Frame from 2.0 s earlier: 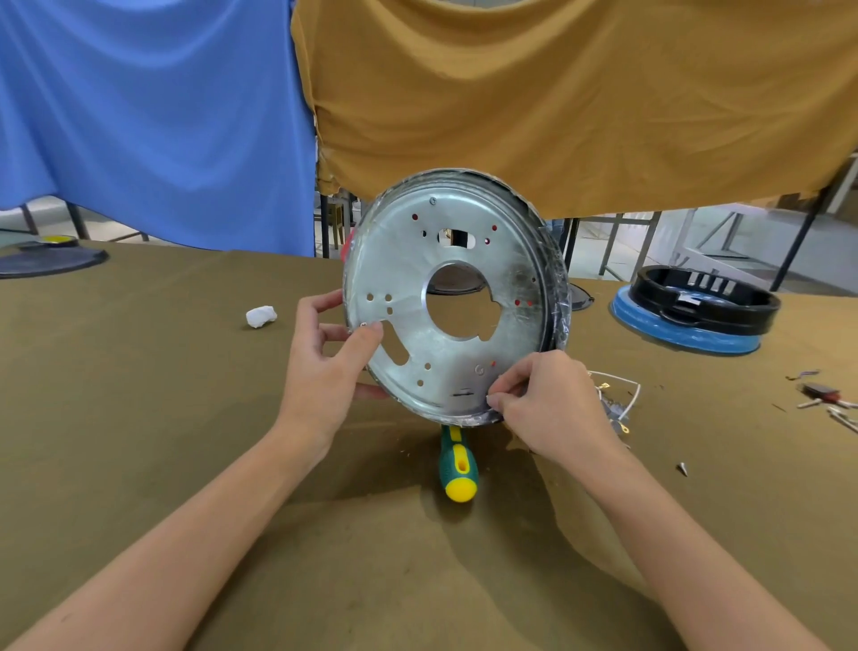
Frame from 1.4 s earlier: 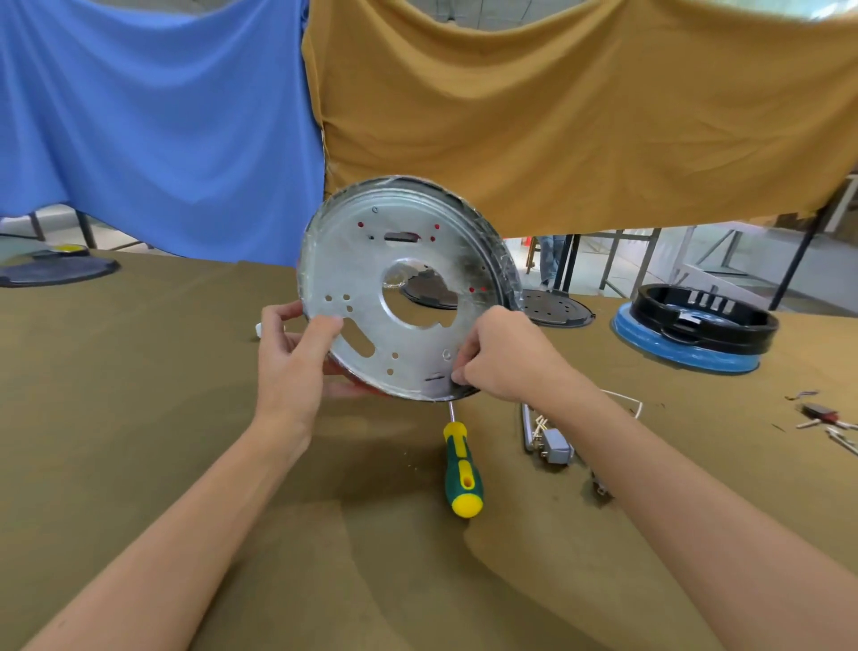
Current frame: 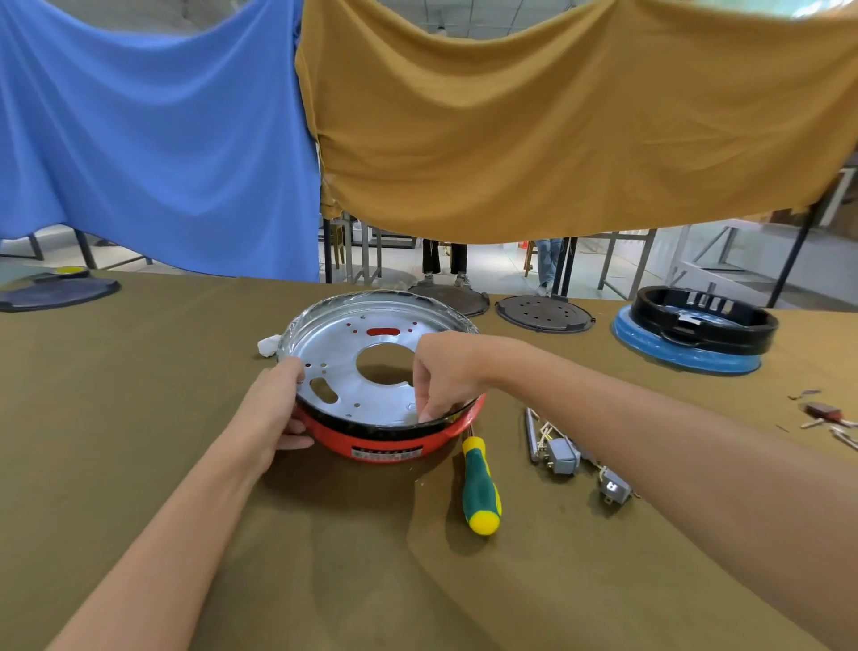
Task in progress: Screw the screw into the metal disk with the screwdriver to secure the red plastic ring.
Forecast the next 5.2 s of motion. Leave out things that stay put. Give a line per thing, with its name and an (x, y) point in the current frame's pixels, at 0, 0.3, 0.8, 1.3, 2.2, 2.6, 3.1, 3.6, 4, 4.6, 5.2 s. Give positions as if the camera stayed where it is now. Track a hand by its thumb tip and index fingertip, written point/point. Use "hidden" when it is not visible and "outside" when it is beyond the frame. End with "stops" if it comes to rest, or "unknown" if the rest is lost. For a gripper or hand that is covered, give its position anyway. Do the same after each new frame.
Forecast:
metal disk with red plastic ring: (382, 373) (384, 368) (338, 300) (360, 309) (373, 316) (376, 316) (386, 322) (387, 323) (388, 323) stops
green and yellow screwdriver: (476, 463) (476, 463) (509, 436) (506, 427) (502, 441) (503, 440) (501, 440) (503, 438) (504, 435) (510, 421) (509, 425)
small silver screw: hidden (414, 408) (403, 368) (404, 387) (414, 398) (416, 396) (415, 400) (419, 401) stops
left hand: (299, 374)/(310, 380) (303, 373)/(319, 363) (288, 351)/(279, 341) (305, 345)/(284, 335) (316, 345)/(293, 330) (317, 346)/(293, 328) (326, 347)/(301, 320) (329, 348)/(304, 320) (329, 350)/(304, 320) (330, 350)/(304, 321) (336, 352)/(310, 321)
right hand: (419, 416)/(420, 412) (442, 372)/(439, 375) (522, 435)/(515, 429) (504, 434)/(500, 421) (499, 438)/(495, 426) (501, 435)/(498, 428) (499, 446)/(494, 422) (509, 446)/(514, 432) (510, 419)/(518, 429) (526, 433)/(534, 410) (524, 409)/(527, 425)

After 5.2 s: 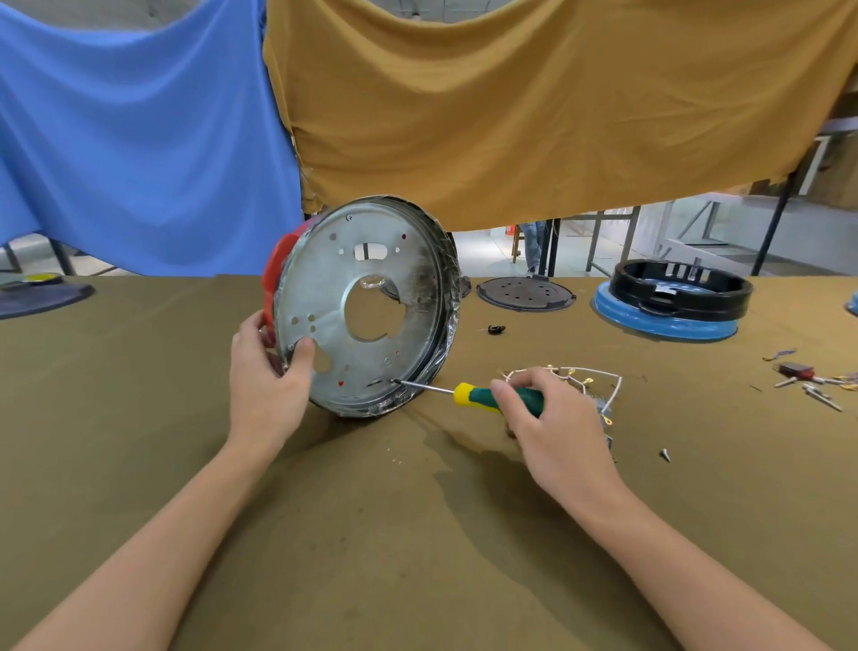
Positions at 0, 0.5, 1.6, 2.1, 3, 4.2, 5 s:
metal disk with red plastic ring: (365, 306) (369, 307) (364, 300) (371, 300) (367, 302) (380, 302) (385, 302)
small silver screw: (394, 381) (395, 381) (400, 375) (401, 371) (407, 373) (411, 371) (417, 373)
left hand: (306, 337)/(279, 308) (312, 339)/(285, 309) (333, 360)/(299, 326) (331, 362)/(303, 334) (333, 368)/(306, 337) (337, 366)/(310, 335) (338, 370)/(317, 341)
right hand: (495, 381)/(499, 397) (498, 377)/(504, 403) (488, 387)/(499, 401) (490, 386)/(499, 419) (488, 393)/(510, 407) (494, 401)/(496, 421) (484, 409)/(495, 418)

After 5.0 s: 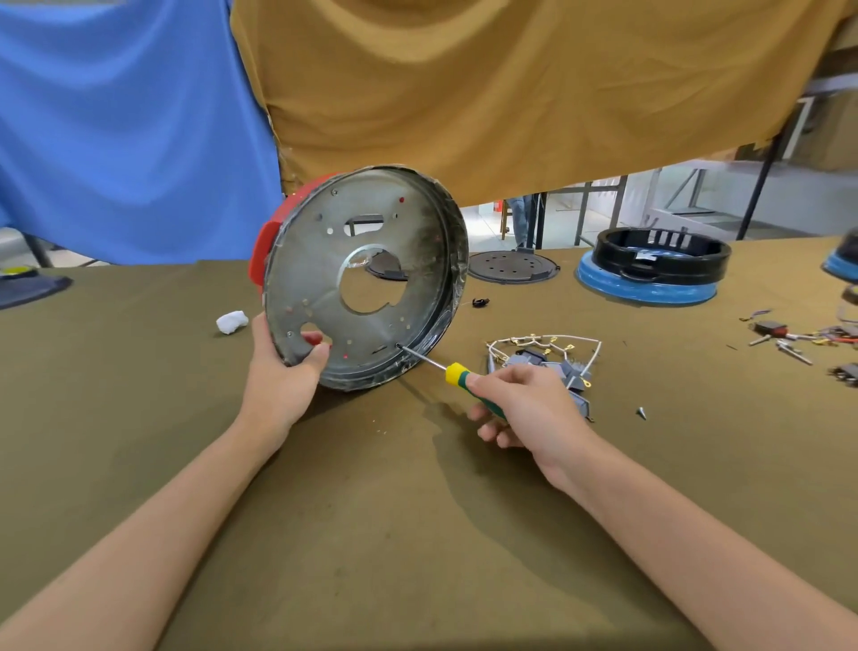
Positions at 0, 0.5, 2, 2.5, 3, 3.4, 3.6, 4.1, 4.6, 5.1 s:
metal disk with red plastic ring: (365, 278) (369, 279) (400, 297) (406, 278) (421, 266) (430, 260) (419, 258) (419, 267) (356, 280) (369, 274)
green and yellow screwdriver: (464, 380) (466, 384) (554, 339) (542, 341) (541, 344) (564, 338) (552, 339) (548, 348) (496, 366) (463, 406)
left hand: (321, 347)/(298, 320) (327, 344)/(301, 312) (311, 302)/(327, 298) (351, 347)/(339, 309) (367, 352)/(354, 307) (383, 352)/(355, 299) (376, 358)/(356, 310) (365, 364)/(360, 315) (319, 338)/(325, 329) (328, 320)/(327, 308)
right hand: (464, 377)/(477, 386) (466, 381)/(467, 397) (489, 359)/(505, 360) (480, 350)/(490, 329) (480, 351)/(490, 325) (501, 349)/(513, 332) (489, 349)/(500, 329) (482, 356)/(491, 332) (480, 373)/(485, 370) (448, 392)/(444, 377)

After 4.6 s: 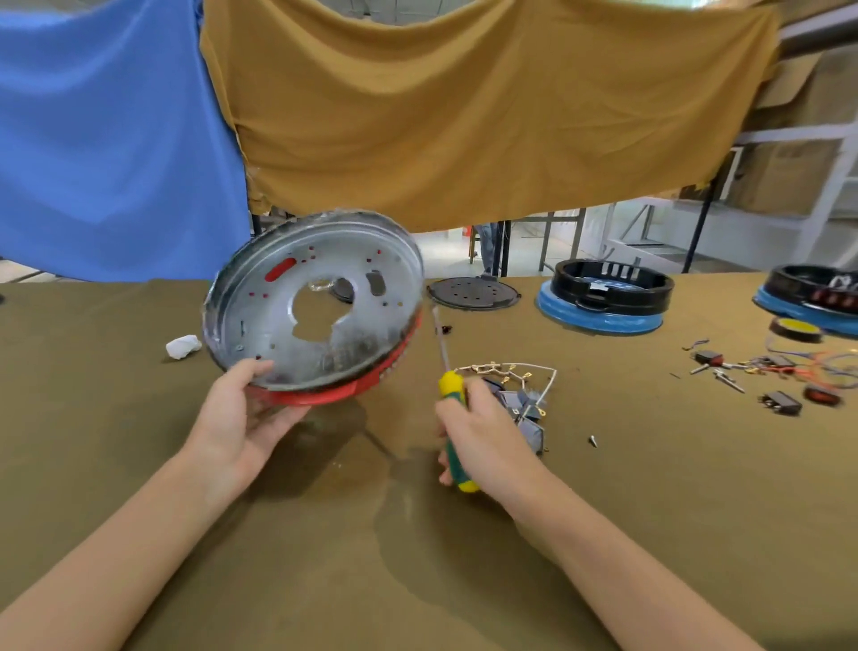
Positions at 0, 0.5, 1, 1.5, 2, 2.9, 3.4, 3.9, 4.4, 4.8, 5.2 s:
metal disk with red plastic ring: (315, 307) (329, 302) (338, 306) (339, 287) (349, 282) (325, 274) (346, 269) (392, 289) (395, 291) (394, 299) (392, 310)
green and yellow screwdriver: (453, 396) (420, 438) (419, 446) stops
small silver screw: (593, 440) (593, 440) hidden hidden hidden hidden (405, 361) (398, 384) (391, 406) hidden hidden
left hand: (274, 367)/(282, 357) (284, 349)/(285, 335) (286, 355)/(296, 343) (291, 356)/(285, 330) (295, 353)/(301, 336) (281, 342)/(273, 331) (288, 343)/(282, 325) (311, 349)/(307, 325) stops
right hand: (438, 404)/(443, 400) (405, 423)/(402, 407) (586, 426)/(580, 422) (490, 356)/(479, 343) (438, 354)/(417, 352) (361, 462)/(353, 459) (410, 370)/(403, 349) (401, 396)/(394, 374) (407, 394)/(414, 373) (402, 399)/(399, 390) (394, 404)/(407, 384)

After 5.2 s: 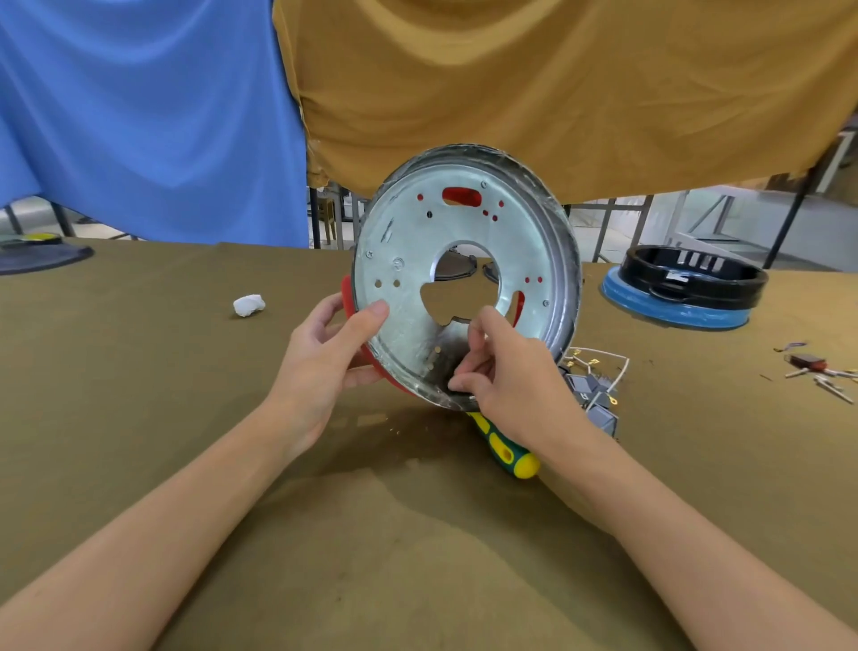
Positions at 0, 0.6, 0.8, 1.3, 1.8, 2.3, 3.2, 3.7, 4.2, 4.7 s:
metal disk with red plastic ring: (465, 276) (458, 273) (464, 272) (447, 268) (438, 245) (433, 241) (433, 249) (456, 265) (469, 275) (467, 270)
left hand: (381, 307)/(377, 292) (389, 321)/(386, 291) (428, 378)/(402, 314) (389, 354)/(387, 314) (389, 327)/(389, 293) (409, 356)/(388, 292) (411, 371)/(391, 306) (403, 351)/(392, 290) (403, 372)/(399, 298) (405, 375)/(397, 297)
right hand: (457, 376)/(475, 356) (447, 372)/(475, 366) (454, 367)/(459, 363) (433, 351)/(427, 356) (454, 357)/(443, 349) (447, 351)/(436, 327) (437, 369)/(425, 351) (436, 363)/(428, 363) (430, 373)/(426, 376) (420, 373)/(429, 378)

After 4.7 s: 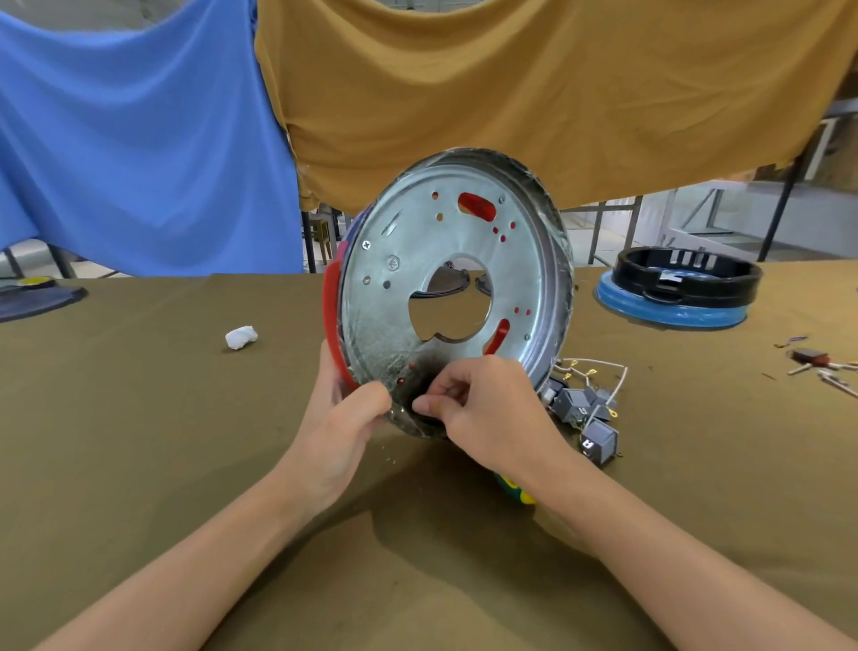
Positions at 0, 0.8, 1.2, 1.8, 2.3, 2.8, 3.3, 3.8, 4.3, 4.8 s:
metal disk with red plastic ring: (452, 293) (435, 293) (441, 296) (433, 289) (425, 295) (422, 300) (329, 283) (327, 269) (344, 263) (340, 265)
green and yellow screwdriver: (507, 482) (507, 482) (507, 482) (507, 482) (507, 482) (507, 482) (477, 434) (462, 373) (473, 381) (469, 384)
small silver screw: (415, 405) (412, 400) (412, 400) (412, 400) (412, 398) (412, 395) (359, 362) (355, 361) stops
left hand: (395, 406)/(385, 324) (378, 398)/(383, 335) (388, 401)/(382, 328) (377, 399)/(388, 336) (373, 391)/(386, 340) (375, 387)/(395, 342) (313, 365)/(316, 321) (316, 366)/(309, 324) (322, 369)/(306, 319) (323, 373)/(305, 320)
right hand: (413, 400)/(422, 404) (411, 397)/(423, 399) (414, 399)/(424, 400) (417, 395)/(413, 396) (409, 387)/(410, 391) (422, 375)/(420, 377) (466, 453)/(494, 434) (466, 382)/(453, 370) (470, 384)/(462, 371) (463, 388)/(453, 374)

